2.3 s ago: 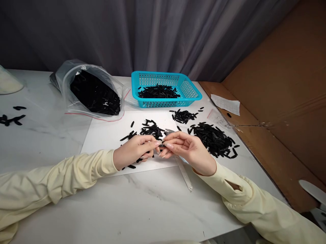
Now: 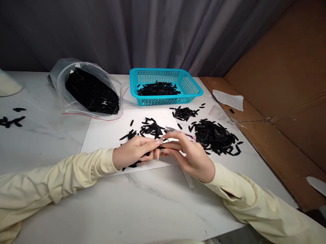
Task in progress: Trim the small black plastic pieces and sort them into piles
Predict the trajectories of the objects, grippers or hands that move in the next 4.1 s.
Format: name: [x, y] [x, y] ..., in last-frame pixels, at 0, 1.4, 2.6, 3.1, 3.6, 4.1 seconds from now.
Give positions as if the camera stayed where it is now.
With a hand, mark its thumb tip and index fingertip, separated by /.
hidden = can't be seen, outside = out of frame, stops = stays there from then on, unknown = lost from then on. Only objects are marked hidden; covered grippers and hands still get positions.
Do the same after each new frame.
long white nail file: [186, 175] [205, 143] [211, 168] stops
small black plastic piece: [160, 146] [157, 144] [155, 142] stops
left hand: [162, 140]/[156, 159] [158, 140]/[153, 155] [155, 135]/[151, 150] stops
right hand: [170, 147]/[162, 139] [171, 145]/[171, 149] [162, 147]/[161, 153] stops

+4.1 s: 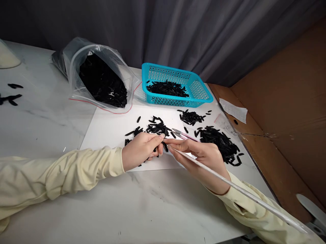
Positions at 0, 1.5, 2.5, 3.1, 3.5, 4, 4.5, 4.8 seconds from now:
long white nail file: [229, 182] [229, 176] [207, 182] [190, 177] stops
small black plastic piece: [165, 144] [164, 144] [164, 139] [167, 148] [166, 155] [166, 154] hidden hidden
left hand: [165, 135]/[160, 153] [164, 135]/[160, 153] [164, 134]/[159, 151] [169, 139]/[162, 155] [168, 147]/[158, 163] [169, 145]/[158, 163] [161, 124]/[162, 140] [161, 120]/[163, 130]
right hand: [174, 150]/[171, 155] [170, 149]/[169, 152] [175, 144]/[170, 148] [166, 151]/[169, 150] [170, 154]/[162, 163] [171, 154]/[162, 164] [182, 83]/[180, 78] [151, 132]/[156, 131]

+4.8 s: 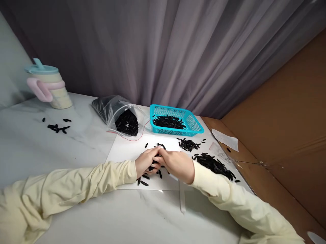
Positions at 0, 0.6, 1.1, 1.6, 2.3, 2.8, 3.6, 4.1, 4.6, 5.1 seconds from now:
small black plastic piece: hidden [168, 163] [172, 163] [169, 166] [172, 171] [172, 168] [171, 168] [171, 169] stops
handful of black plastic pieces: [152, 166] [153, 168] [158, 157] [158, 161] [157, 166] [156, 164] [156, 163] [156, 165] [156, 166] [156, 167]
left hand: [164, 146]/[165, 155] [170, 156]/[168, 160] [169, 159]/[164, 161] [169, 157]/[162, 163] [171, 168]/[168, 173] [171, 165]/[167, 174] [170, 163]/[164, 171] [169, 164]/[165, 174] [169, 166]/[165, 174] [167, 166]/[166, 172]
right hand: [157, 156]/[160, 155] [173, 167]/[167, 163] [176, 165]/[174, 162] [173, 170]/[168, 163] [173, 173]/[174, 172] [178, 171]/[172, 167] [176, 173]/[170, 169] [176, 174]/[171, 171] [177, 178]/[172, 171] [175, 176]/[171, 171]

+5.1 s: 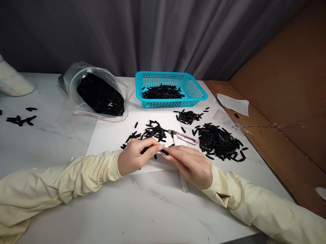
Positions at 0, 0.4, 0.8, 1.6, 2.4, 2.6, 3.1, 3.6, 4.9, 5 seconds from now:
small black plastic piece: [165, 152] [170, 131] hidden hidden hidden hidden hidden hidden hidden hidden
small black plastic piece: hidden hidden hidden hidden [166, 148] [164, 147] [166, 145] [164, 144] [178, 87] hidden
handful of black plastic pieces: [145, 150] [145, 144] [140, 138] [135, 143] [145, 144] [144, 141] [144, 142] [142, 141] [146, 143] [146, 144]
left hand: [160, 146]/[159, 153] [154, 128]/[159, 143] [148, 120]/[151, 137] [142, 113]/[140, 131] [166, 143]/[156, 156] [163, 142]/[160, 149] [162, 144]/[161, 148] [160, 142]/[162, 147] [161, 147]/[165, 134] [160, 147]/[164, 131]
right hand: [169, 157]/[163, 152] [177, 132]/[171, 127] unknown

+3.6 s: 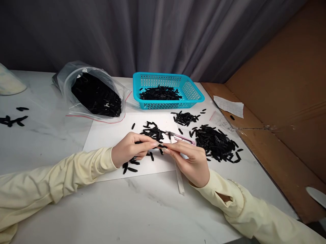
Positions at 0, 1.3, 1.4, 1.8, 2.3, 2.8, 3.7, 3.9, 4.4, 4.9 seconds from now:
small black plastic piece: [161, 146] [176, 88] hidden hidden hidden hidden hidden hidden hidden hidden
small black plastic piece: hidden hidden hidden hidden [155, 143] [166, 155] [165, 150] stops
handful of black plastic pieces: [139, 143] [142, 145] [143, 145] [145, 146] [146, 149] [143, 152] [141, 147] stops
left hand: [157, 144]/[159, 149] [158, 149]/[163, 136] [157, 149]/[161, 133] [153, 151]/[160, 127] [156, 154]/[160, 130] [160, 155]/[162, 155] [159, 148]/[160, 154] [159, 149]/[159, 153] [159, 148]/[161, 151] [159, 150]/[163, 150]
right hand: [167, 149]/[161, 147] [178, 90]/[176, 93] [175, 91]/[168, 84] [153, 147]/[143, 147] [160, 147]/[154, 145] [169, 157]/[166, 155] [169, 155]/[165, 153] [169, 155]/[164, 153] [169, 154]/[165, 150] [168, 154]/[165, 149]

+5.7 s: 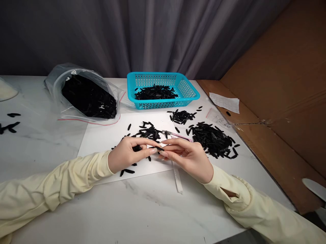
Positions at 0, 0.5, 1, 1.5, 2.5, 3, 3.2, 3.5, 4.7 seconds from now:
small black plastic piece: [159, 149] [158, 149] [159, 153] [159, 153] [159, 154] [159, 151] [172, 113] hidden hidden
left hand: [155, 150]/[159, 148] [154, 150]/[160, 147] [155, 149]/[157, 151] [155, 150]/[155, 154] [155, 153]/[157, 156] [154, 148]/[157, 152] [152, 139]/[155, 148] [141, 122]/[152, 138] [150, 131]/[154, 139]
right hand: [164, 154]/[162, 146] [164, 153]/[163, 144] [161, 155]/[162, 145] [162, 154]/[162, 144] [164, 155]/[162, 145] [166, 151]/[164, 141] [173, 112]/[174, 106] [166, 93]/[160, 92] [165, 148]/[157, 141]

